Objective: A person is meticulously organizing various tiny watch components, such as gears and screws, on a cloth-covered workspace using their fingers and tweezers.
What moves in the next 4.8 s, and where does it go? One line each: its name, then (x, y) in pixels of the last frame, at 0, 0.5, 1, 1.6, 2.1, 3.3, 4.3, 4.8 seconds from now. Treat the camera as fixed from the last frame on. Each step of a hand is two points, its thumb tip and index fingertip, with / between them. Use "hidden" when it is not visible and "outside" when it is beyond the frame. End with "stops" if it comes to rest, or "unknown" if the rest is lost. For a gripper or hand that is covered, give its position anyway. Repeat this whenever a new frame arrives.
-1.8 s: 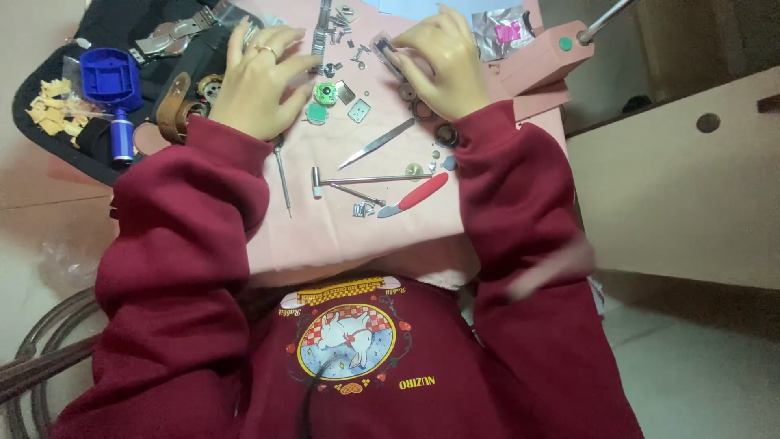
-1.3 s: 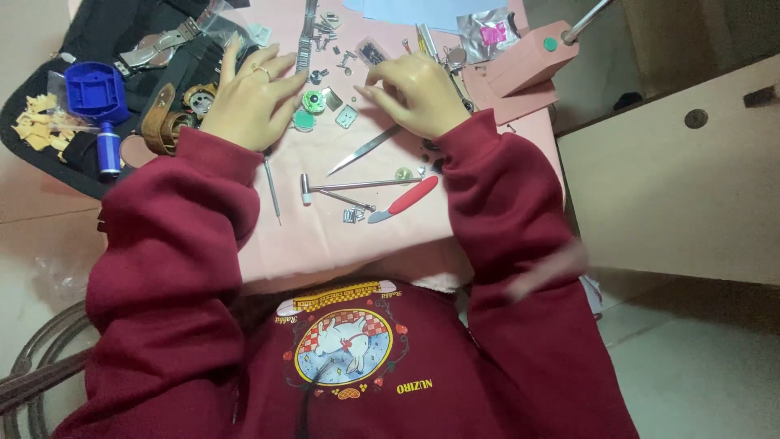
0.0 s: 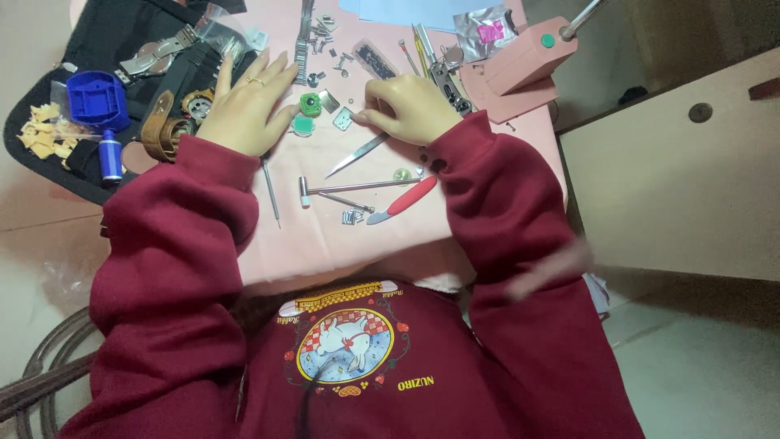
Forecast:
left hand: (296, 104)/(299, 66) (297, 104)/(300, 67) (297, 106)/(300, 67) (298, 105)/(300, 66) (297, 106)/(299, 67) (296, 106)/(300, 70) (293, 106)/(300, 72) (305, 97)/(317, 86)

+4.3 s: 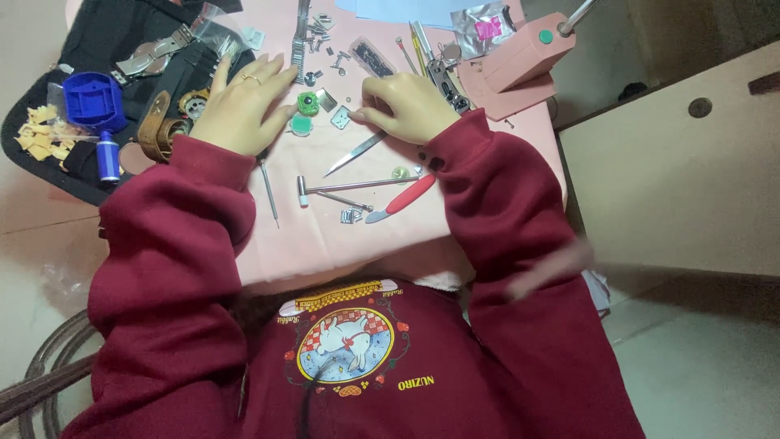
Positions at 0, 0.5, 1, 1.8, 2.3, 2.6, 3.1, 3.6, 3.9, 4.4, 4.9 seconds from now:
silver metal tweezers: (361, 149) (361, 149) (355, 152) (355, 146) (350, 143) (350, 139) (351, 138) (349, 117) (355, 89) (346, 107) (343, 111)
left hand: (290, 105)/(297, 70) (302, 95)/(314, 84) (272, 87)/(280, 71) (295, 144)/(290, 127) (303, 140)/(297, 126) (305, 121)/(303, 111) (303, 108)/(309, 102) (305, 100)/(308, 91) (329, 111)/(331, 104) (348, 122)/(353, 109) (349, 126)/(354, 106)
right hand: (354, 114)/(376, 111) (357, 103)/(372, 104) (349, 147)/(372, 124) (360, 150)/(359, 139) (375, 147)/(353, 138) (375, 145)/(354, 137) (374, 146)/(354, 132) (348, 120)/(351, 111) (350, 94)/(351, 75) (345, 106)/(355, 103) (345, 110)/(354, 108)

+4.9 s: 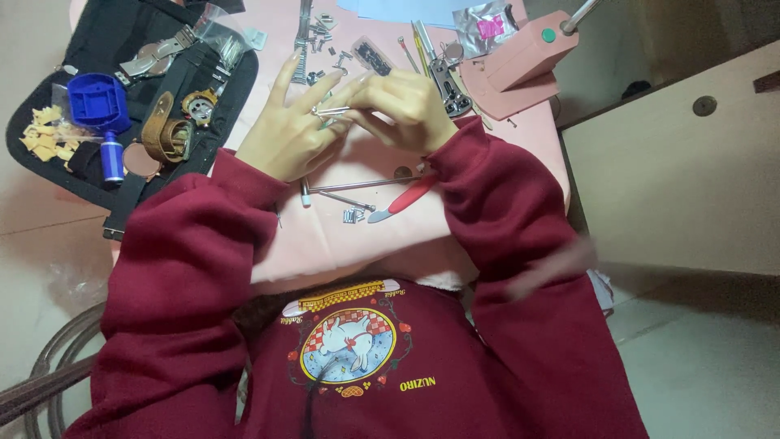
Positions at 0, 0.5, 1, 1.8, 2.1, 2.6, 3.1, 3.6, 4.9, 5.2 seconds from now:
silver metal tweezers: (345, 111) (344, 111) (345, 111) (343, 117) (345, 117) (355, 97) (381, 74) (372, 60) (365, 70) (355, 105)
left hand: (351, 126)/(355, 106) (347, 120)/(360, 100) (350, 123)/(352, 109) (352, 123)/(353, 112) (353, 125)/(351, 117) (334, 120)/(336, 109) (310, 102)/(305, 84) (325, 128)/(323, 86) (334, 136)/(339, 97) (324, 127)/(328, 88)
right hand: (346, 111)/(355, 108) (345, 110)/(354, 106) (347, 110)/(355, 107) (347, 116)/(354, 112) (345, 116)/(353, 113) (347, 96)/(352, 77) (371, 69)/(356, 61) (361, 69)/(355, 58) (356, 83)/(359, 85) (352, 91)/(340, 72)

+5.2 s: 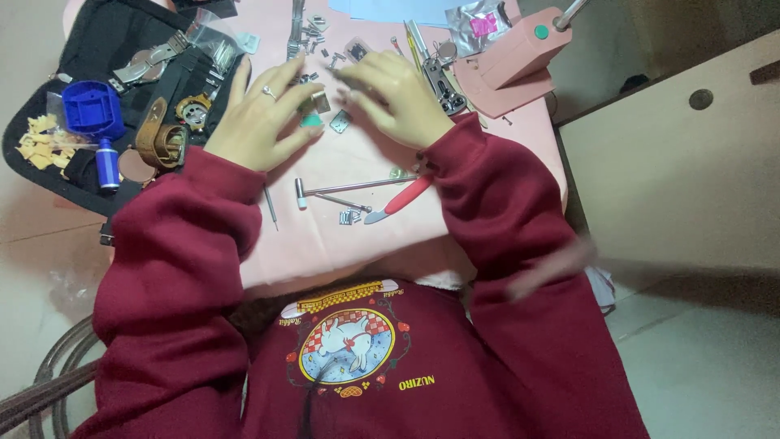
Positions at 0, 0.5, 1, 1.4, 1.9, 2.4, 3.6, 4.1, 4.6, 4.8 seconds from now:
silver metal tweezers: (347, 106) (333, 157) stops
small watchmaker's hammer: (340, 189) (340, 189) (341, 189) (339, 187) (336, 184) (330, 180) (326, 170) (326, 166) (326, 156) (326, 111)
left hand: (318, 129)/(321, 90) (290, 105)/(290, 74) (278, 110)/(287, 96) (266, 113)/(268, 111) (271, 113)/(275, 109) (273, 113)/(278, 109) (274, 114)/(279, 107) (275, 113)/(279, 105) (274, 96)/(274, 84) (252, 67)/(246, 43)
right hand: (344, 93)/(332, 74) (339, 159)/(345, 147) (358, 188)/(351, 184) (358, 184)/(349, 181) (344, 182)/(343, 177) (340, 175)/(342, 172) (335, 160)/(336, 160) (335, 155)/(336, 156) (332, 149)/(341, 148) (338, 110)/(351, 111)

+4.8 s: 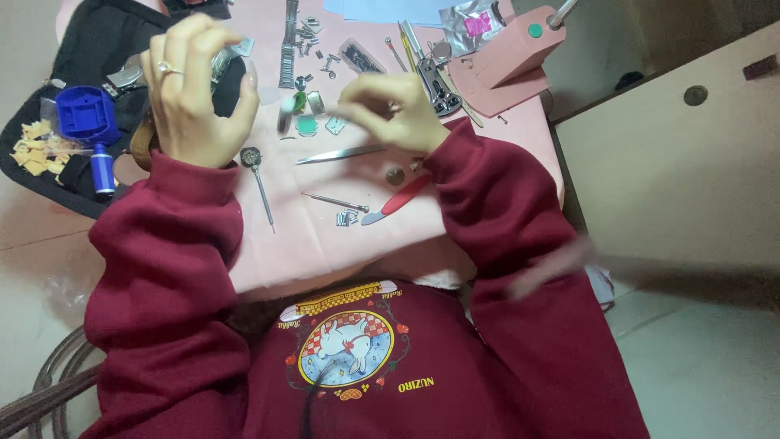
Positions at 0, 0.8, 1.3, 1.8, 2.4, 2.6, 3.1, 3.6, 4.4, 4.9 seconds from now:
small watchmaker's hammer: (321, 112) (346, 45) (343, 49) (342, 51) (341, 53) stops
short silver precision screwdriver: (336, 201) (336, 201) (360, 206) (356, 205) (345, 194) (343, 186) (348, 187) (338, 186) stops
small silver watch band link: (344, 219) (344, 219) (344, 219) (344, 219) (344, 219) (344, 219) (344, 219) (350, 215) (350, 205) (350, 202)
left hand: (245, 69)/(239, 45) (354, 195)/(342, 167) (353, 201)/(342, 167) (356, 202)/(341, 167) (355, 200)/(341, 166) (352, 192)/(340, 165) (348, 181)/(340, 162) (353, 224)/(357, 203) (348, 202)/(349, 197) (349, 201)/(349, 194)
right hand: (333, 111)/(346, 112) (365, 51)/(372, 68) (362, 53)/(370, 70) (360, 55)/(370, 72) (360, 55)/(368, 72) stops

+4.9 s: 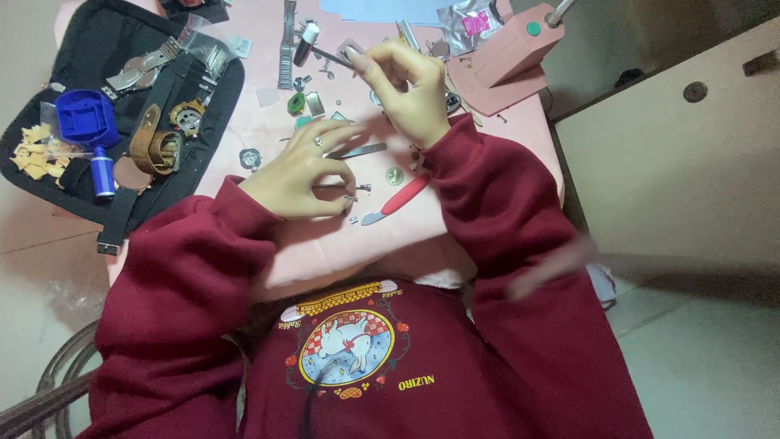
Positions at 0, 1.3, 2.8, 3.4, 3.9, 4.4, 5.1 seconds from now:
small watchmaker's hammer: (336, 60) (325, 77) (324, 132) stops
left hand: (348, 201)/(347, 195) (279, 141)/(280, 136) (285, 127)/(279, 125) (305, 122)/(287, 131) stops
right hand: (355, 59)/(361, 76) (341, 77)/(351, 84) (330, 123)/(352, 119) stops

